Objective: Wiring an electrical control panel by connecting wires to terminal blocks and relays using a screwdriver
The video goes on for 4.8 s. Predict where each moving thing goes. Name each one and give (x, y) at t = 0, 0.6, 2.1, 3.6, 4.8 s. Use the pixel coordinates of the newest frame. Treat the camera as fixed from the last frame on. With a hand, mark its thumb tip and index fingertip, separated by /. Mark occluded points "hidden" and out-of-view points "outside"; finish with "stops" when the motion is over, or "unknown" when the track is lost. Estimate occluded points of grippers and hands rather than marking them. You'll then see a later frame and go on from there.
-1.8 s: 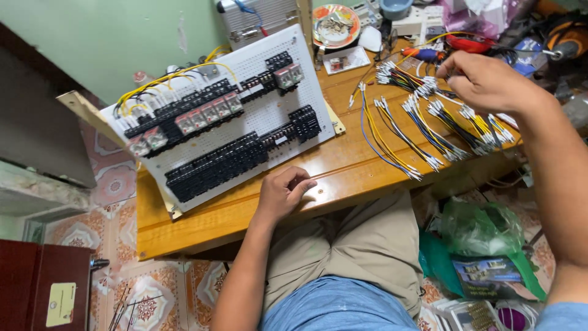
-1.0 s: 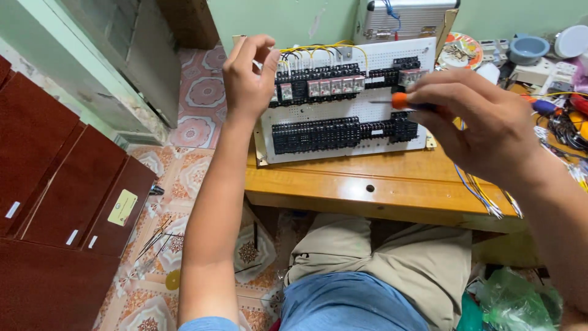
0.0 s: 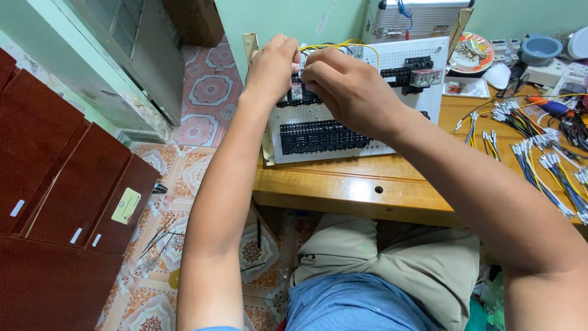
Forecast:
left hand: (292, 69)/(294, 62) (287, 63)/(292, 62) (279, 54)/(279, 47) (285, 50)/(279, 46) (287, 47)/(280, 45)
right hand: (310, 79)/(308, 80) (287, 91)/(295, 85) (291, 82)/(284, 63) (280, 84)/(288, 61) (296, 77)/(300, 58)

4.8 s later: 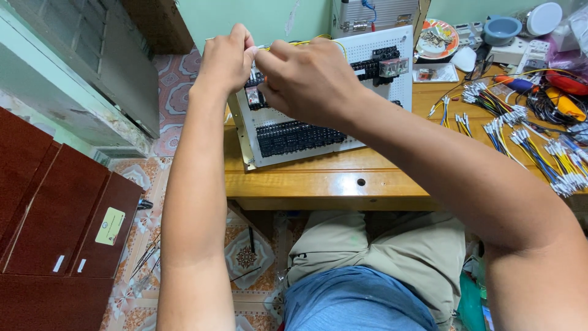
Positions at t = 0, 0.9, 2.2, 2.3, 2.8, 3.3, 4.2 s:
right hand: (263, 79)/(264, 59) (254, 72)/(270, 57) (248, 90)/(243, 90) (247, 90)/(240, 93) (241, 98)/(236, 101) (245, 82)/(243, 86) (245, 80)/(240, 78)

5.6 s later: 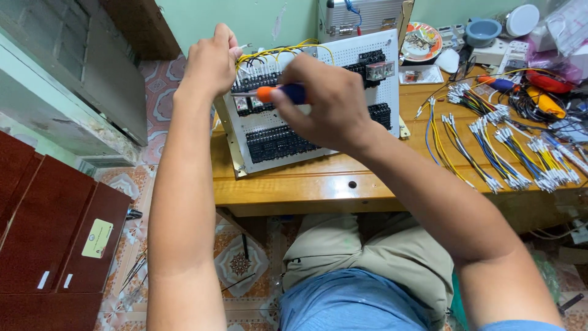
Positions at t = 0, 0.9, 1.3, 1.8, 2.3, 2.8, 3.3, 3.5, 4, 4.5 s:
orange and blue screwdriver: (273, 94) (401, 154) (395, 162) (394, 155) (394, 153) (395, 154) (393, 157) (393, 158) (387, 160) (388, 159)
short yellow wire with white ends: (234, 52) (369, 155) (361, 163) (371, 166) (372, 164) (368, 162) (368, 164) (366, 162) (363, 161) (361, 162)
left hand: (235, 49)/(230, 48) (372, 158)/(367, 150) (355, 154)/(352, 151) (368, 171)/(365, 160) (366, 167)/(361, 168) (362, 165)/(361, 163) (364, 163)/(357, 170) (362, 161)/(355, 170) (362, 163)/(357, 166) (359, 161)/(356, 162)
right hand: (273, 90)/(289, 86) (383, 151)/(376, 148) (366, 167)/(366, 158) (373, 159)/(373, 159) (376, 156)/(376, 158) (375, 152)/(376, 151) (372, 157)/(372, 156) (370, 158)/(371, 157) (368, 159)/(370, 163) (366, 158)/(367, 157)

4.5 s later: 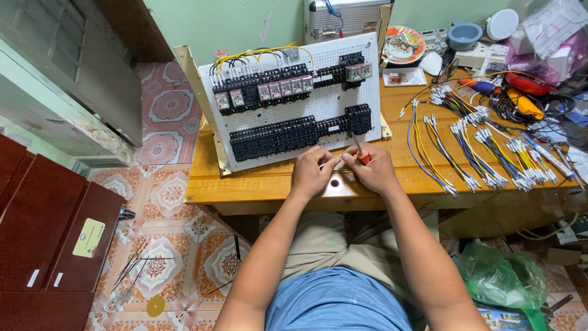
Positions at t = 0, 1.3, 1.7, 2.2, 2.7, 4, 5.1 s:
orange and blue screwdriver: (364, 157) (365, 152) (363, 156) (364, 155) (367, 153) (375, 172) (371, 155)
short yellow wire with white ends: (339, 160) (341, 158) (339, 159) (340, 156) (341, 155) (349, 170) (343, 159)
left hand: (337, 159)/(334, 160) (334, 159)/(334, 159) (336, 159)/(336, 159) (335, 158)/(339, 156) (334, 155)/(334, 156) (347, 169)/(345, 168) (344, 162)/(340, 155)
right hand: (344, 156)/(344, 155) (349, 154)/(347, 151) (345, 158)/(345, 156) (348, 157)/(346, 155) (349, 154)/(351, 150) (354, 174)/(355, 173) (352, 158)/(352, 165)

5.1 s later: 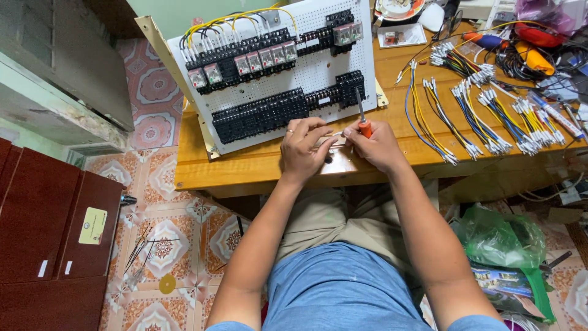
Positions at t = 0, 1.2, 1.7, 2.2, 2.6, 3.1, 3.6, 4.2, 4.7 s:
orange and blue screwdriver: (365, 128) (364, 132) (361, 134) (359, 139) (373, 128) (379, 124) (376, 126) stops
left hand: (335, 137)/(331, 130) (335, 138)/(334, 138) (338, 140)/(333, 140) (335, 140)/(330, 142) (329, 134)/(326, 131) (325, 131)/(320, 124) (326, 131)/(319, 130) (329, 133)/(330, 130) (330, 136)/(332, 132)
right hand: (344, 133)/(345, 140) (347, 136)/(346, 137) (342, 137)/(341, 137) (340, 140)/(339, 141) (352, 129)/(350, 129) (356, 127)/(354, 128) (354, 129)/(353, 130) stops

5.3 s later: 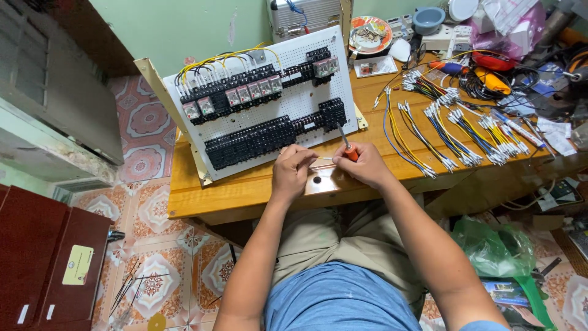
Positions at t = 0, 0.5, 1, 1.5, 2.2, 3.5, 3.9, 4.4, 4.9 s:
orange and blue screwdriver: (351, 153) (424, 162) (586, 157) (548, 147) (557, 144) (511, 149) (376, 120) (225, 86) (191, 91)
short yellow wire with white ends: (325, 158) (389, 157) (542, 138) (520, 141) (520, 137) hidden hidden hidden hidden
left hand: (315, 157)/(317, 158) (327, 165)/(320, 150) (328, 163)/(326, 159) (329, 164)/(329, 160) (329, 164)/(329, 162) (266, 138)/(263, 133) (171, 68)/(165, 59) (177, 65)/(184, 66) (197, 72)/(188, 71)
right hand: (335, 160)/(334, 159) (402, 167)/(401, 164) (555, 153)/(557, 156) (526, 147)/(532, 155) (537, 145)/(541, 150) (500, 162)/(509, 142) (381, 129)/(387, 111) (226, 89)/(229, 79) (190, 94)/(190, 87)

